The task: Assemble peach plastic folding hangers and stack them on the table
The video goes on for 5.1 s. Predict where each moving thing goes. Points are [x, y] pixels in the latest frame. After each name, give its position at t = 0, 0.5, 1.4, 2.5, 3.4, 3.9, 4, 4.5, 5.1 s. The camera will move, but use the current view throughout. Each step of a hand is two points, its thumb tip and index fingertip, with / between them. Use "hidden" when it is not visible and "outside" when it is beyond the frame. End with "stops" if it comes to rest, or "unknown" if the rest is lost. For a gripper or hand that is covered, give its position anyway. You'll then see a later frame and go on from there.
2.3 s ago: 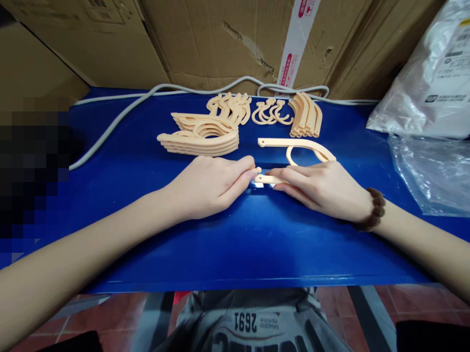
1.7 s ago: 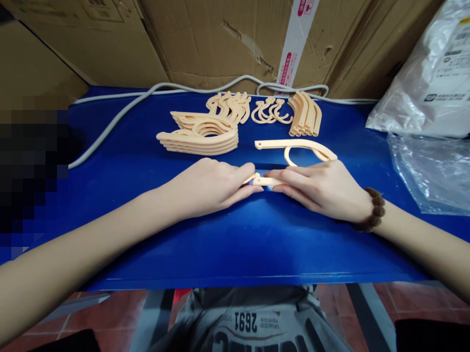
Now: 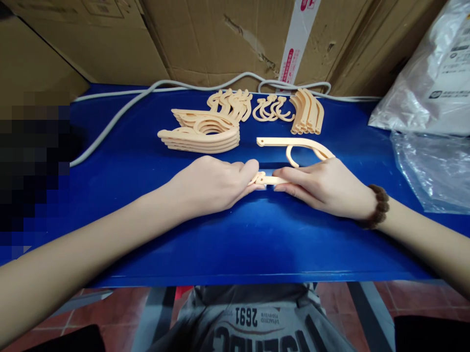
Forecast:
peach plastic hanger hook: [256, 179] [257, 180] [257, 181] [256, 184] [250, 185] [248, 188] [248, 188] [246, 186] [243, 181]
left hand: [257, 184]/[240, 179] [260, 182]/[241, 178] [259, 181]/[239, 179] [260, 186]/[238, 182] [257, 187]/[237, 186] [259, 196]/[237, 189] [260, 197]/[238, 191] [260, 194]/[238, 189] [254, 179]/[243, 177]
right hand: [279, 188]/[274, 180] [279, 190]/[276, 186] [278, 190]/[280, 191] [279, 192]/[272, 187] [278, 191]/[267, 180] [279, 190]/[265, 180] [280, 190]/[266, 180] [280, 189]/[264, 178] [278, 191]/[285, 178]

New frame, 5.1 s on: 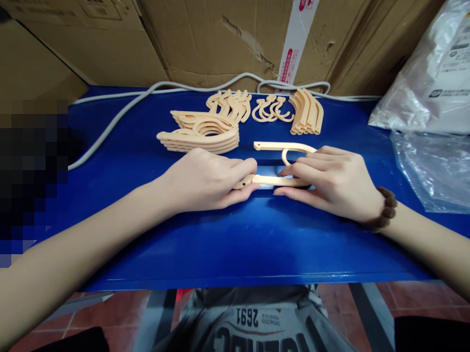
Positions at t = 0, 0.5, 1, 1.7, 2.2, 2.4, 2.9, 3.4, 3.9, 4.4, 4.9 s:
peach plastic folding hanger frame: [294, 162] [290, 165] [290, 171] [297, 169] [302, 167] [302, 167] [298, 167] [297, 167] [297, 168] [296, 168] [291, 171]
peach plastic hanger hook: [243, 182] [241, 177] [245, 192] [261, 156] [271, 168] [271, 169] [268, 168] [267, 165] [268, 166] [269, 174] [261, 182]
left hand: [254, 180]/[243, 178] [250, 176]/[242, 172] [246, 194]/[244, 191] [244, 182]/[251, 190] [243, 173]/[255, 180] [240, 172]/[253, 180] [256, 187]/[251, 172] [254, 185]/[248, 172] [251, 183]/[246, 177] [250, 185]/[247, 180] [246, 187]/[254, 182]
right hand: [279, 192]/[285, 179] [297, 159]/[293, 161] [293, 164]/[287, 164] [300, 158]/[293, 154] [299, 159]/[298, 155] [299, 158]/[300, 156] [300, 156]/[300, 156] [299, 158]/[301, 158] [299, 158]/[301, 158] [298, 158]/[300, 159] [295, 162]/[299, 165]

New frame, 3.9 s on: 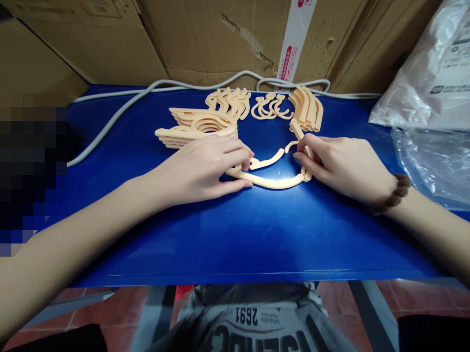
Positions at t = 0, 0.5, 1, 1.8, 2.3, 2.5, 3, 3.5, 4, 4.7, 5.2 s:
peach plastic folding hanger frame: [296, 164] [295, 165] [290, 167] [275, 194] [255, 191] [255, 187] [250, 180] stops
peach plastic hanger hook: [267, 162] [268, 171] [259, 179] [265, 175] [262, 174] [265, 169] [265, 162] [264, 161] [264, 161] [266, 162] [265, 156]
peach plastic hanger hook: hidden hidden hidden hidden hidden hidden [243, 103] [238, 101] [235, 98] [307, 130] [304, 159]
left hand: [249, 179]/[244, 173] [249, 182]/[245, 177] [245, 184]/[252, 179] [251, 171]/[253, 167] [256, 180]/[262, 170] [257, 175]/[261, 175] [255, 168]/[258, 168] [254, 164]/[255, 167] [255, 163]/[255, 166] [253, 164]/[256, 167] [250, 160]/[255, 161]
right hand: [298, 155]/[300, 155] [297, 155]/[299, 156] [294, 159]/[298, 162] [285, 190]/[282, 193] [274, 200]/[267, 200] [272, 198]/[264, 195] [255, 111]/[256, 102] [223, 107]/[234, 84] [230, 101]/[231, 83] [289, 123]/[273, 114] [300, 166]/[284, 163]

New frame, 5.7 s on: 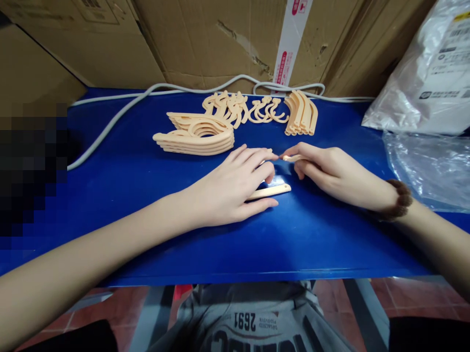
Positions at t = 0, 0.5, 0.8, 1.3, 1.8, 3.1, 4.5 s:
peach plastic folding hanger frame: [257, 186] [262, 178] stops
peach plastic hanger hook: [294, 157] [289, 157] [292, 163] [304, 167] [300, 169] [297, 169] [292, 175]
left hand: [276, 201]/[269, 186] [272, 190]/[269, 186] [272, 184]/[268, 183] [274, 184]/[265, 185] [271, 185]/[277, 173] [270, 183]/[272, 176] [271, 185]/[276, 178]
right hand: [295, 163]/[283, 163] [292, 163]/[280, 168] [293, 166]/[292, 181] [287, 177]/[284, 178] [286, 177]/[281, 177] [284, 174]/[294, 183] [288, 179]/[290, 171]

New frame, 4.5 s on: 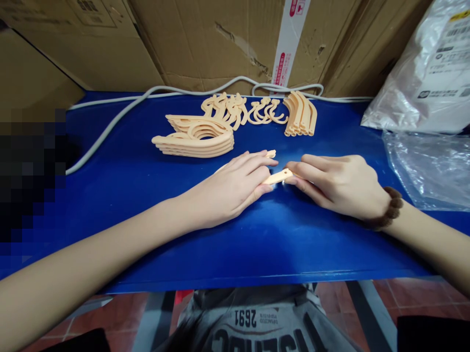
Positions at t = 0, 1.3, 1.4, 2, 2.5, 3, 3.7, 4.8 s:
peach plastic folding hanger frame: [263, 177] [266, 181] [266, 181] [264, 185] [259, 187] stops
peach plastic hanger hook: [292, 176] [299, 185] [300, 185] [307, 189] [307, 190] [308, 192] [306, 196] [309, 188]
left hand: [271, 186]/[276, 179] [271, 191]/[277, 188] [272, 192]/[275, 188] [272, 198]/[272, 195] [273, 199]/[270, 200] [263, 190]/[278, 179] [267, 198]/[275, 177] [265, 190]/[277, 164]
right hand: [289, 181]/[290, 172] [290, 189]/[284, 175] [290, 189]/[285, 176] [288, 195]/[284, 189] [286, 201]/[289, 191] [284, 211]/[297, 189] [284, 230]/[305, 196] [292, 201]/[308, 186]

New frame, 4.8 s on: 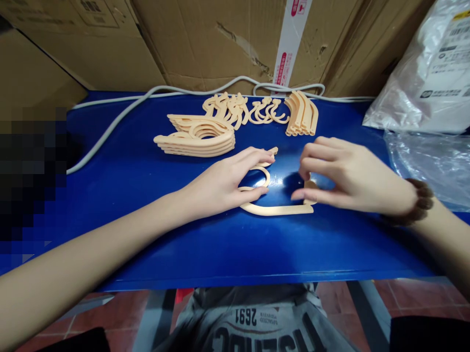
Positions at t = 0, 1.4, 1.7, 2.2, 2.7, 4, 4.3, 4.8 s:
peach plastic folding hanger frame: [258, 187] [256, 185] [260, 179] [266, 184] [276, 192] [276, 185] [277, 157] [273, 162]
peach plastic hanger hook: hidden hidden hidden [260, 164] [266, 175] [260, 173] [258, 149] hidden
peach plastic hanger hook: [310, 188] [293, 203] [290, 192] [287, 176] [284, 176] [256, 188] [254, 167] [254, 175]
left hand: [265, 189]/[278, 164] [238, 168]/[264, 157] [243, 164]/[264, 159] [244, 171]/[268, 160] [255, 180]/[274, 170] [271, 205]/[278, 155] [270, 183]/[273, 134] [269, 189]/[275, 137]
right hand: [292, 200]/[309, 186] [287, 212]/[288, 208] [295, 195]/[292, 195] [297, 182]/[289, 183] [294, 177]/[279, 170] [292, 166]/[288, 155] [298, 156]/[302, 167] [294, 159]/[295, 167]

